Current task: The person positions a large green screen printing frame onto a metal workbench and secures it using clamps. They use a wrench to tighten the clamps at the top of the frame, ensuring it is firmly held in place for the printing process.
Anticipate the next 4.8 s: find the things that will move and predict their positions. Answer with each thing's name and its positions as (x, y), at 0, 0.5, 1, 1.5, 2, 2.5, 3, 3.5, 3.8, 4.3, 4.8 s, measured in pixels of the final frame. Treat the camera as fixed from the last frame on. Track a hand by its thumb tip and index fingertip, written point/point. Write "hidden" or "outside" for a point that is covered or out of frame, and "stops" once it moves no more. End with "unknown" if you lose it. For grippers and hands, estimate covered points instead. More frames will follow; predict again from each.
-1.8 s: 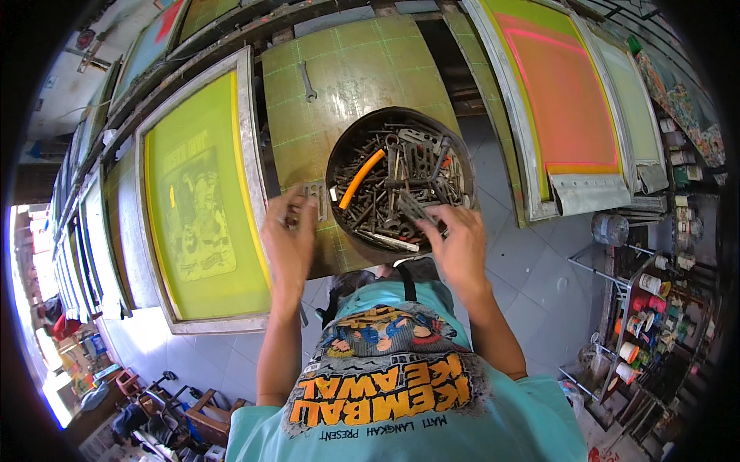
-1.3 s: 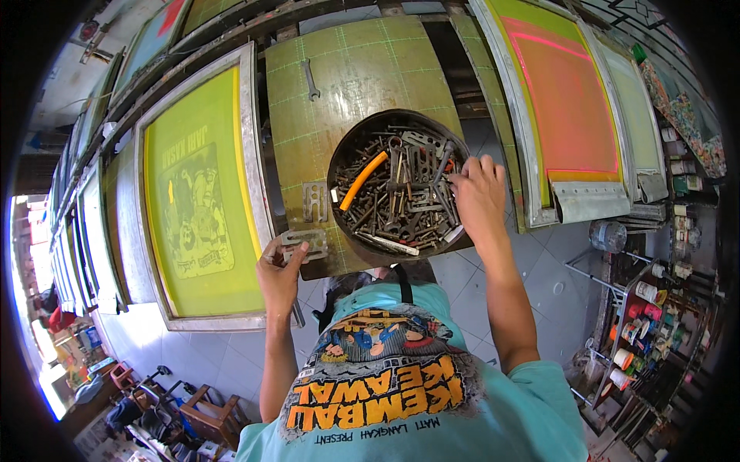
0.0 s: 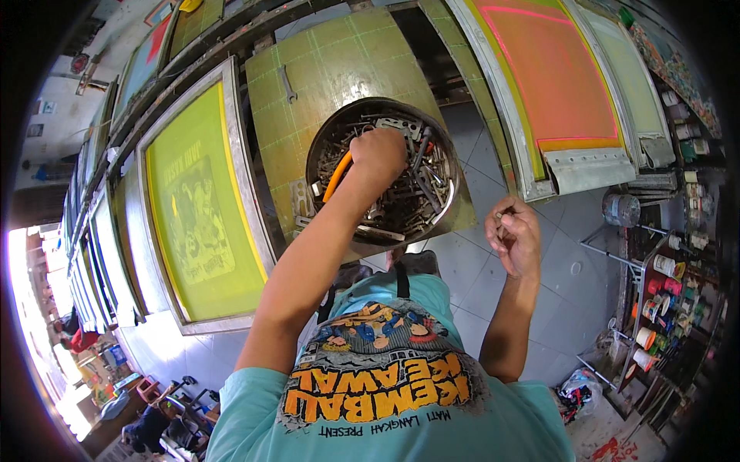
small bunch of metal bolts: hidden (376, 241) (333, 270) hidden hidden hidden hidden hidden (357, 247) hidden hidden
dark metal bolt: (503, 217) (412, 247) (437, 236) (459, 227) (479, 218) (468, 213) (469, 210) (470, 217) (356, 253) hidden hidden
left hand: (402, 166)/(388, 150) (375, 232)/(378, 236) (333, 249)/(350, 259) (402, 208)/(401, 201) (414, 209)/(411, 209) (431, 192)/(429, 193) (424, 190)/(421, 189) (426, 193)/(429, 200) (343, 238)/(355, 238) (221, 338)/(229, 327) (177, 331)/(179, 327)
right hand: (502, 217)/(497, 213) (417, 254)/(420, 238) (413, 214)/(419, 208) (425, 203)/(429, 205) (466, 213)/(472, 211) (452, 210)/(459, 210) (454, 209)/(461, 206) (457, 212)/(458, 209) (353, 261)/(355, 254) (255, 310)/(256, 302) (210, 301)/(213, 295)

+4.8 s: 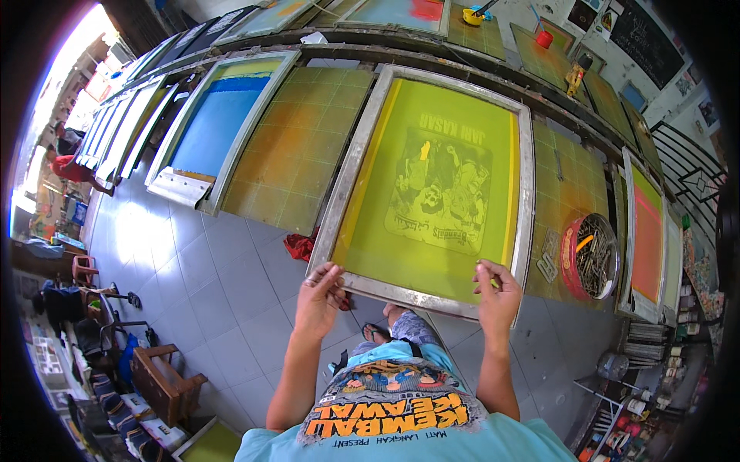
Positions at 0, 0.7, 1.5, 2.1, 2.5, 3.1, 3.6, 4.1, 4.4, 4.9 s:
large green screen printing frame: (439, 185) (441, 182) (444, 183) (442, 184) (442, 181) (445, 182) (447, 175) (446, 163) (447, 156) (444, 152)
small bunch of metal bolts: hidden hidden (324, 228) (315, 231) (316, 231) (318, 234) (321, 232) (322, 232) (323, 224) (390, 177)
left hand: (331, 267)/(332, 264) (329, 205)/(326, 210) (340, 216)/(333, 213) (333, 225)/(330, 219) (331, 225)/(328, 220) (336, 231)/(329, 224) (341, 229)/(333, 221) (341, 227)/(333, 220) (342, 219)/(336, 213) (406, 173)/(400, 190)
right hand: (480, 267)/(480, 263) (514, 217)/(516, 214) (397, 71)/(399, 69) (533, 117)/(536, 119) (532, 117)/(534, 117) (533, 122)/(535, 124) (516, 111)/(518, 111) (460, 89)/(464, 92) (453, 83)/(462, 84) (412, 170)/(413, 162)

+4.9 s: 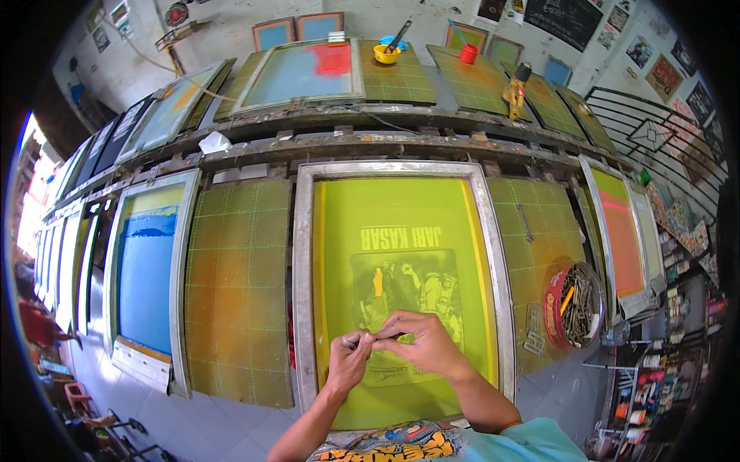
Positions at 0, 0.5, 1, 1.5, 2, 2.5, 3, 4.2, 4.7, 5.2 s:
small bunch of metal bolts: (353, 342) (323, 319) (298, 298) (303, 295) (301, 295) (304, 294) (304, 292) stops
dark metal bolt: (379, 337) (439, 217) hidden hidden hidden hidden hidden hidden hidden (401, 158)
left hand: (369, 334)/(369, 351) (324, 282)/(329, 282) (313, 281)/(308, 280) (318, 279)/(312, 279) (317, 282)/(311, 283) (321, 279)/(315, 281) (322, 279)/(314, 280) (328, 281)/(319, 283) stops
right hand: (378, 347)/(375, 335) (444, 218)/(445, 220) (480, 167)/(483, 167) (479, 168)/(482, 168) (454, 166)/(457, 166) (403, 165)/(407, 167) (399, 163)/(404, 165) (404, 163)/(407, 164) (388, 161)/(394, 164) (389, 159)/(397, 156)

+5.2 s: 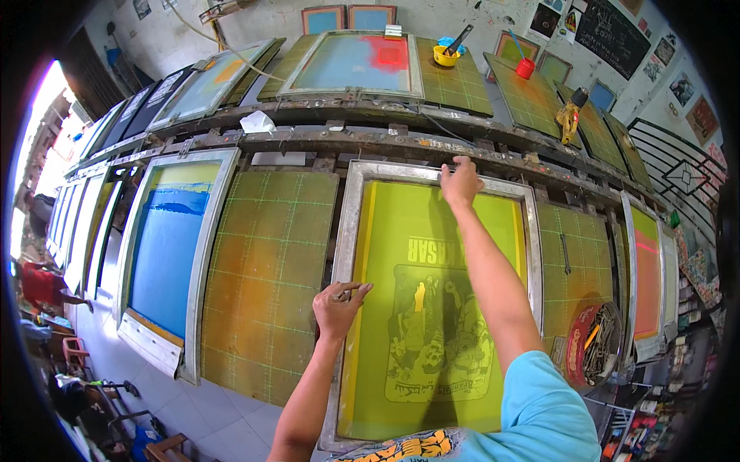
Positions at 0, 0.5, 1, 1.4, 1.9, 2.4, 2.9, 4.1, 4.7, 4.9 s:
slotted metal bracket: hidden hidden (552, 374) (552, 374) (551, 375) (494, 324) (437, 178) (431, 173) (436, 172) (438, 172)
dark metal bolt: (451, 167) (462, 206) (474, 256) hidden hidden hidden hidden (448, 183) stops
left hand: (365, 286)/(354, 286) (362, 287)/(352, 287) (351, 284)/(346, 282) (338, 271)/(334, 267) (333, 304)/(333, 298) (457, 318)/(447, 309) (431, 186)/(422, 194) (429, 177)/(419, 169) (438, 184)/(423, 167) (443, 187)/(427, 169)
right hand: (438, 167)/(447, 165) (422, 169)/(430, 168) (460, 250)/(472, 247) (545, 380)/(558, 375) (548, 385)/(561, 370) (507, 317)/(516, 285) (443, 184)/(444, 188) (438, 178)/(437, 170) (443, 178)/(442, 170) (447, 179)/(445, 171)

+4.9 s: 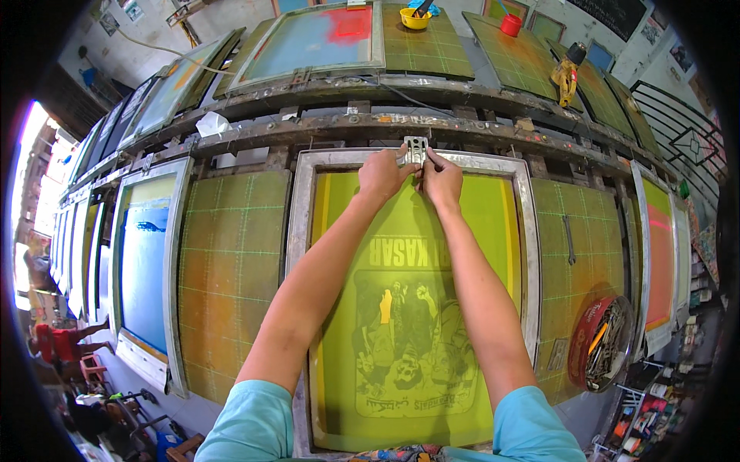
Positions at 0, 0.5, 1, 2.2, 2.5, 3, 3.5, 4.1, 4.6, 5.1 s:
dark metal bolt: (435, 164) (435, 162) (437, 164) (438, 163) (441, 164) (439, 196) (429, 149) (437, 151) (430, 149) (428, 151)
right hand: (427, 159)/(426, 149) (427, 163)/(430, 149) (427, 162)/(430, 153) (427, 165)/(436, 156) (429, 165)/(436, 155) (428, 201)/(439, 197) (432, 152)/(431, 147) (422, 158)/(437, 150) (433, 153)/(431, 146) (430, 153)/(432, 148)

